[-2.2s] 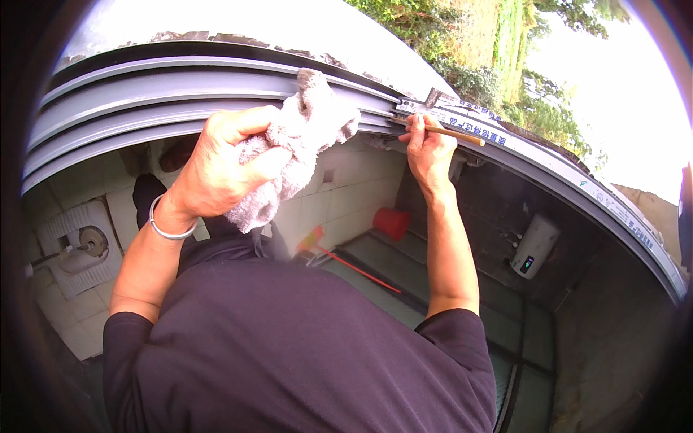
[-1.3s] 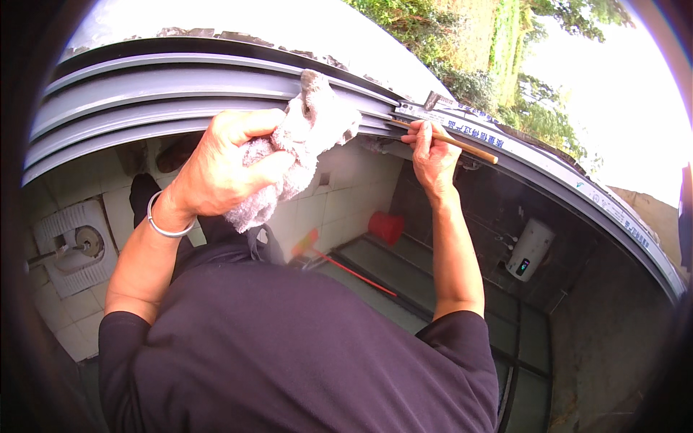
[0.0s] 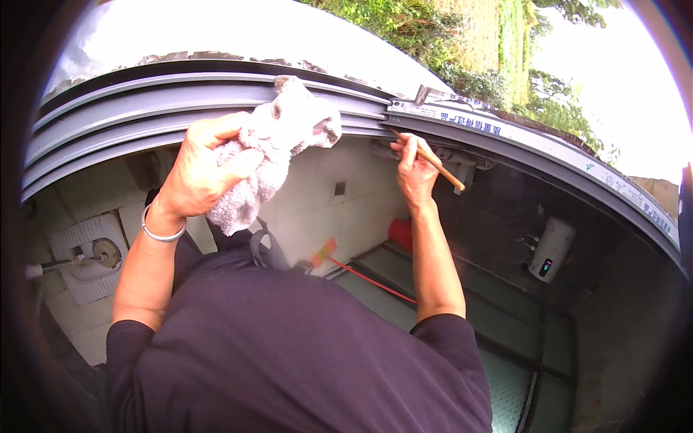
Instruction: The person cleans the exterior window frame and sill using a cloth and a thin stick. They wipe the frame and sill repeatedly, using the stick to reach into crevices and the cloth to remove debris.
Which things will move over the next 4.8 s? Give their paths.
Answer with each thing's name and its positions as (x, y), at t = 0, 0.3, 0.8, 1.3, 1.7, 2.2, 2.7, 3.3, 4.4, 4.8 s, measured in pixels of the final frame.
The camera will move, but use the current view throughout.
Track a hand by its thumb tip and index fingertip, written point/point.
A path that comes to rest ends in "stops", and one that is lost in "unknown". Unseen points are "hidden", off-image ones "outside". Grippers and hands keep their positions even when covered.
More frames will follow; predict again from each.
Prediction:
light gray cloth: (273, 146) (275, 143) (275, 143) (274, 142) (274, 143) (273, 145) (270, 144) (170, 198) (256, 126) (64, 341)
thin wooden stick: (427, 157) (421, 154) (427, 92) (414, 83) (419, 85) (417, 81) (456, 97) (372, 89) (403, 191) (327, 114)
left hand: (254, 157)/(271, 139) (255, 149)/(270, 119) (256, 158)/(273, 143) (260, 165)/(263, 160) (261, 165)/(265, 159) (262, 168)/(264, 161) (258, 160)/(269, 149) (149, 204)/(165, 163) (220, 86)/(237, 63) unknown
right hand: (409, 137)/(400, 136) (403, 136)/(394, 136) (399, 94)/(400, 99) (392, 89)/(397, 94) (394, 91)/(396, 99) (386, 92)/(392, 99) (424, 90)/(417, 103) (361, 105)/(367, 109) (401, 178)/(384, 171) (302, 101)/(278, 88)

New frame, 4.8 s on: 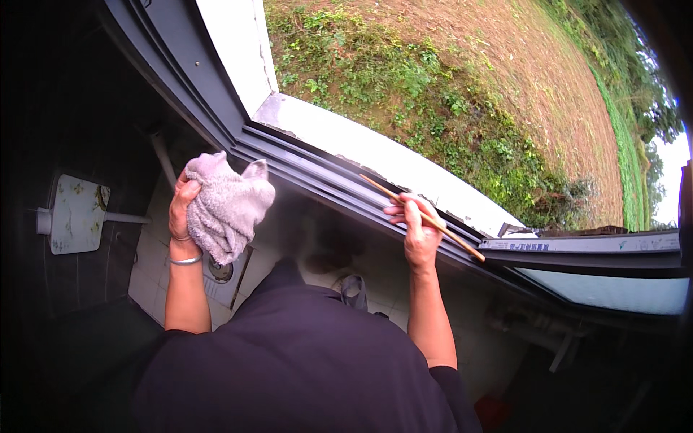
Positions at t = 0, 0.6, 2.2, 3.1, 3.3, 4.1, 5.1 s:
light gray cloth: (225, 204) (390, 143) (218, 203) (244, 164) (244, 171) (299, 257) (278, 252)
thin wooden stick: (422, 216) (415, 294) (340, 199) (355, 167) (297, 154) (416, 246) hidden
left hand: (196, 181)/(212, 155) (400, 129)/(400, 127) (197, 195)/(202, 180) (210, 158)/(217, 151) (216, 161)/(223, 154) (272, 241)/(281, 226) (271, 234)/(282, 236)
right hand: (410, 204)/(401, 196) (404, 284)/(397, 279) (326, 192)/(317, 185) (334, 151)/(322, 152) (276, 148)/(275, 153) (399, 236)/(389, 235) (354, 380)/(355, 378)

